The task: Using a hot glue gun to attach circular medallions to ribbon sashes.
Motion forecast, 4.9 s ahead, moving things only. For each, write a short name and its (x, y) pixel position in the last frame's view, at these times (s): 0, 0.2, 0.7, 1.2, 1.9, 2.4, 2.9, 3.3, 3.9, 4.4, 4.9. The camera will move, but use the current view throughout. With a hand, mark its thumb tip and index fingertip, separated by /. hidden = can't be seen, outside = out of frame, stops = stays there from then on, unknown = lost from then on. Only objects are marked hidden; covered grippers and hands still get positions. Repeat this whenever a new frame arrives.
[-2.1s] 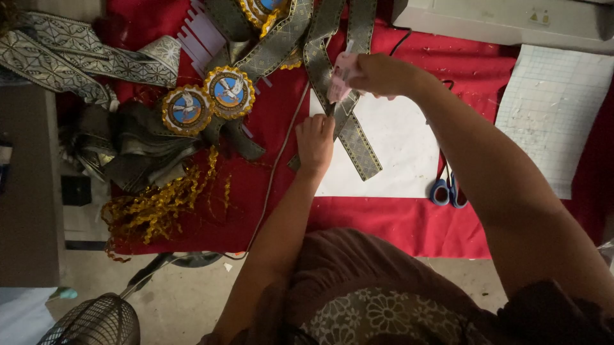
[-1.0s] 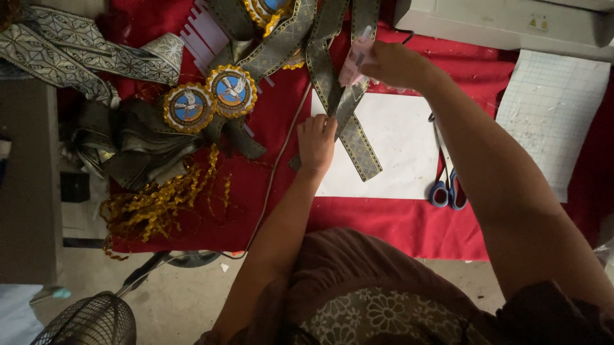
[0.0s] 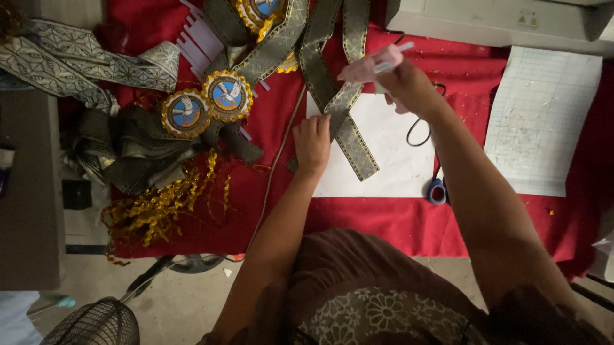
pink hot glue gun: (378, 67) (418, 69) (552, 141) (545, 142) (536, 145) stops
left hand: (325, 123)/(325, 114) (325, 124)/(328, 113) (326, 122)/(327, 113) (325, 126)/(328, 115) (325, 126)/(327, 114) (324, 123)/(323, 111) (321, 126)/(322, 111) (323, 127)/(323, 111) (322, 130)/(325, 112) (322, 123)/(316, 116) (342, 136)/(341, 126)
right hand: (379, 77)/(378, 78) (410, 76)/(406, 80) (557, 149)/(537, 140) (516, 140)/(526, 144) (345, 113)/(339, 92) (348, 115)/(337, 90) (343, 118)/(332, 94) (340, 116)/(335, 90) (353, 101)/(346, 81) (415, 136)/(406, 145) (354, 89)/(349, 81)

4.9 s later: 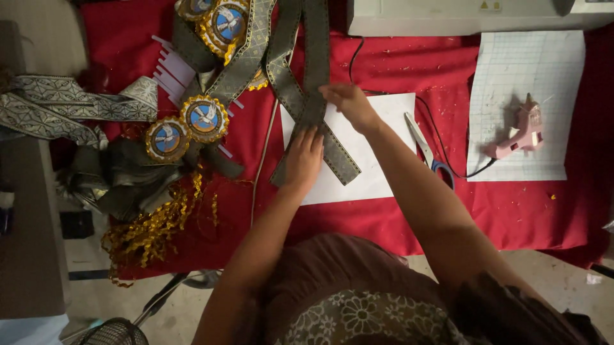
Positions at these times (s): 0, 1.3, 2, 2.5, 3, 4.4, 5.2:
pink hot glue gun: (525, 131) (525, 131) (525, 131) (525, 131) (525, 131) (518, 89) (294, 105)
left hand: (322, 144)/(319, 133) (293, 147)/(304, 130) (295, 105)/(299, 96) (331, 150)/(335, 129) (326, 150)/(327, 127) (328, 144)/(325, 127) (337, 139)/(331, 123)
right hand: (327, 96)/(323, 88) (331, 147)/(325, 123) (339, 151)/(326, 136) (336, 151)/(335, 132) (357, 176)/(341, 169) (498, 108)/(496, 105) (313, 113)/(315, 104)

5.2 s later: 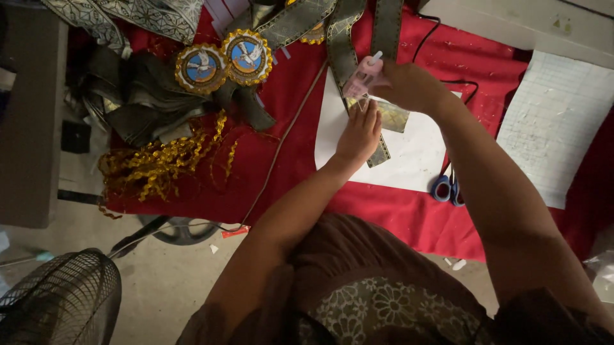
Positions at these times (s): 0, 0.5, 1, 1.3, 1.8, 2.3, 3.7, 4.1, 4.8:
pink hot glue gun: (365, 77) (361, 75) (361, 78) (359, 81) (426, 74) (552, 140) (538, 168) stops
left hand: (376, 127)/(376, 109) (378, 124)/(377, 109) (376, 124)/(375, 107) (376, 124)/(376, 106) (375, 127)/(376, 108) (379, 139)/(384, 126) (318, 129)/(323, 123) (317, 131)/(319, 125) (323, 128)/(322, 125)
right hand: (372, 92)/(374, 84) (365, 90)/(380, 73) (367, 94)/(383, 78) (365, 95)/(383, 79) (423, 84)/(414, 87) (556, 148)/(541, 138) (369, 118)/(362, 95) (344, 121)/(345, 96) (347, 123)/(350, 98)

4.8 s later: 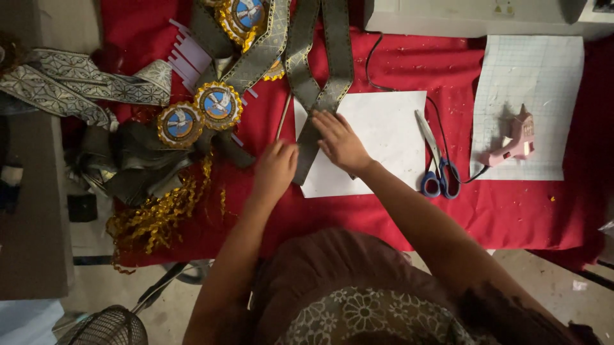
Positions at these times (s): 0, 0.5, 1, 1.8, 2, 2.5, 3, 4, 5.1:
left hand: (296, 152)/(294, 149) (317, 106)/(306, 102) (322, 117)/(304, 104) (330, 117)/(318, 115) (329, 114)/(318, 112) (329, 112)/(320, 110) (325, 115)/(323, 110) (305, 118)/(307, 123) (315, 117)/(319, 118)
right hand: (320, 141)/(315, 118) (368, 131)/(370, 140) (357, 126)/(351, 120) (347, 127)/(338, 111) (346, 126)/(339, 109) (345, 128)/(337, 110) (344, 124)/(341, 105) (345, 122)/(343, 107) (346, 124)/(356, 116)

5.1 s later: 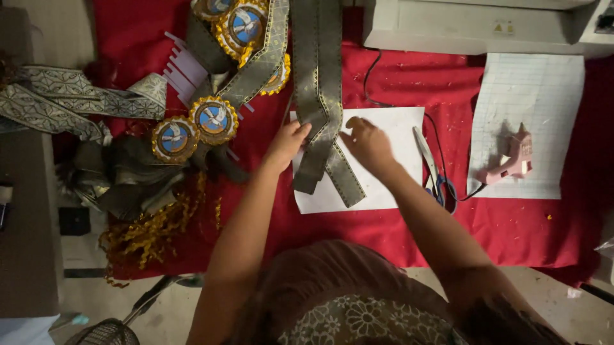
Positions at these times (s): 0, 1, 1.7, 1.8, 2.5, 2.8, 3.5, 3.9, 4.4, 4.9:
dark green gold-edged ribbon sash: (321, 125) (310, 118) (312, 90) (313, 94) (310, 96) (311, 110) (309, 121) (308, 125) (307, 133) (311, 135)
left hand: (310, 126)/(314, 127) (306, 132)/(298, 134) (310, 132)/(300, 141) (309, 130)/(299, 138) (309, 130)/(298, 136) (301, 126)/(287, 135) (275, 79)/(270, 78) (290, 145)/(275, 141) (290, 168)/(280, 162) (294, 184)/(286, 179)
right hand: (341, 134)/(350, 127) (347, 150)/(351, 148) outside unknown

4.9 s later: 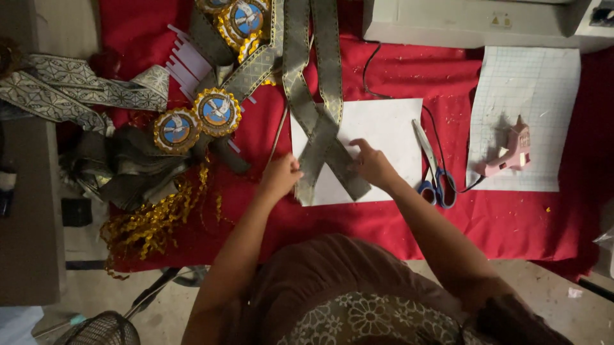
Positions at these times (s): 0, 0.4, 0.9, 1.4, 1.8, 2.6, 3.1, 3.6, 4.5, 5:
dark green gold-edged ribbon sash: (321, 125) (321, 120) (323, 117) (329, 112) (328, 119) (320, 125) (324, 122) stops
left hand: (304, 174)/(296, 168) (326, 143)/(320, 121) (318, 117)/(310, 107) (342, 52)/(337, 33) (331, 47)/(331, 31) (291, 85)/(271, 73) (277, 83)/(272, 80) (331, 128)/(324, 97) (341, 137)/(343, 110) (335, 170)/(332, 141)
right hand: (349, 167)/(352, 144) (335, 135)/(331, 114) (328, 159)/(330, 130) (329, 161)/(327, 134) (327, 159)/(327, 132) (315, 165)/(316, 134) (315, 165)/(317, 134) (341, 173)/(347, 147) (347, 137)/(344, 115) (334, 117)/(336, 92)

